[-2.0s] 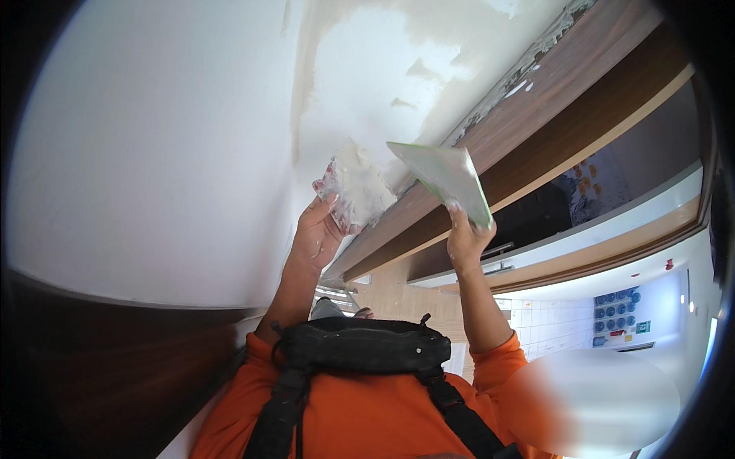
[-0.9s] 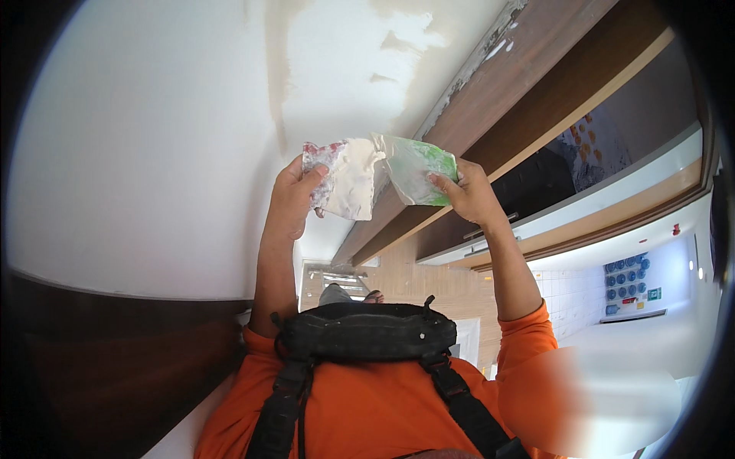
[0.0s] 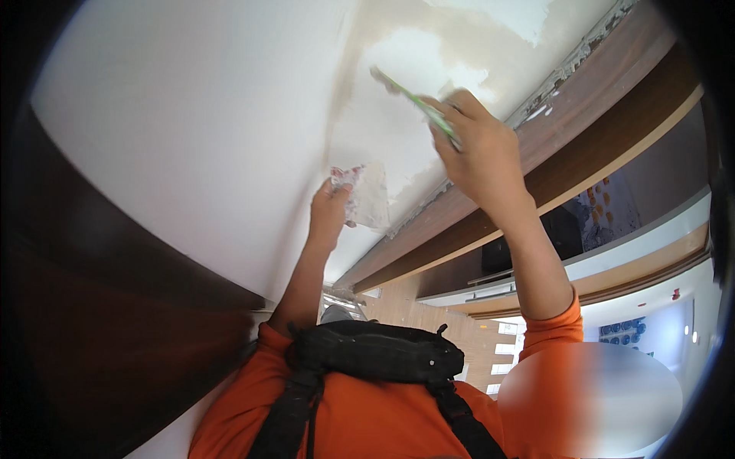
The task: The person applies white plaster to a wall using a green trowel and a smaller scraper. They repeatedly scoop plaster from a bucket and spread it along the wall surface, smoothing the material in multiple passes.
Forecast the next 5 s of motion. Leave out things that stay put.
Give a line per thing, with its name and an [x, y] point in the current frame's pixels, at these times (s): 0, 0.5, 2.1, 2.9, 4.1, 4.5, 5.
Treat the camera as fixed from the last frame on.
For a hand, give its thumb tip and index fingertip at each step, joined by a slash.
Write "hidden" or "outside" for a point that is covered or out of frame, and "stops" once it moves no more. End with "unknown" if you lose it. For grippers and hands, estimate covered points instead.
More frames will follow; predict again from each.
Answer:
green plastic trowel: [416, 101] [388, 114] [371, 142] [392, 112] outside [391, 116] hidden
small plaster-covered scraper: [362, 194] [360, 208] [352, 258] [345, 270] [352, 262] stops
left hand: [349, 186]/[355, 182] [347, 201]/[352, 198] [342, 250]/[344, 249] [333, 259]/[333, 265] [344, 256]/[344, 254] stops
right hand: [438, 137]/[433, 111] [380, 142]/[374, 115] [356, 161]/[356, 141] [409, 144]/[396, 100] outside [378, 131]/[374, 116] unknown

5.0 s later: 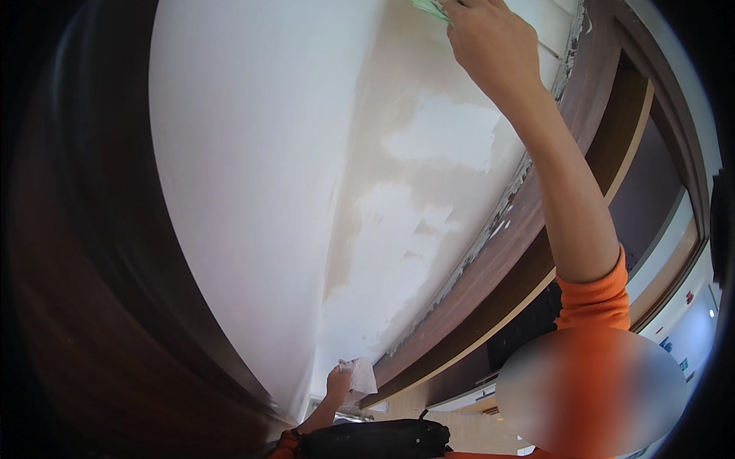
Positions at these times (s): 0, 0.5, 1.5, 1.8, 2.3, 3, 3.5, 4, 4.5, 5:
green plastic trowel: [432, 7] [371, 130] [355, 314] [350, 327] [329, 342] [351, 276] [356, 339] [343, 324] [336, 336] [353, 286]
small plaster-covered scraper: [359, 375] [359, 377] [355, 387] [348, 393] [343, 404] [348, 396] stops
left hand: [349, 370]/[350, 369] [350, 372]/[351, 371] [344, 380]/[347, 380] [336, 388]/[337, 387] [335, 392]/[337, 392] [338, 392]/[340, 391] [336, 393]/[338, 391] [333, 395]/[334, 393] [333, 394]/[334, 392] [338, 391]/[339, 390]
right hand: [460, 21]/[452, 13] [400, 148]/[391, 130] [346, 332]/[343, 316] [354, 344]/[352, 326] [332, 357]/[334, 346] [359, 259]/[358, 266] [364, 334]/[360, 337] [350, 327]/[350, 327] [343, 329]/[339, 331] [363, 269]/[358, 274]

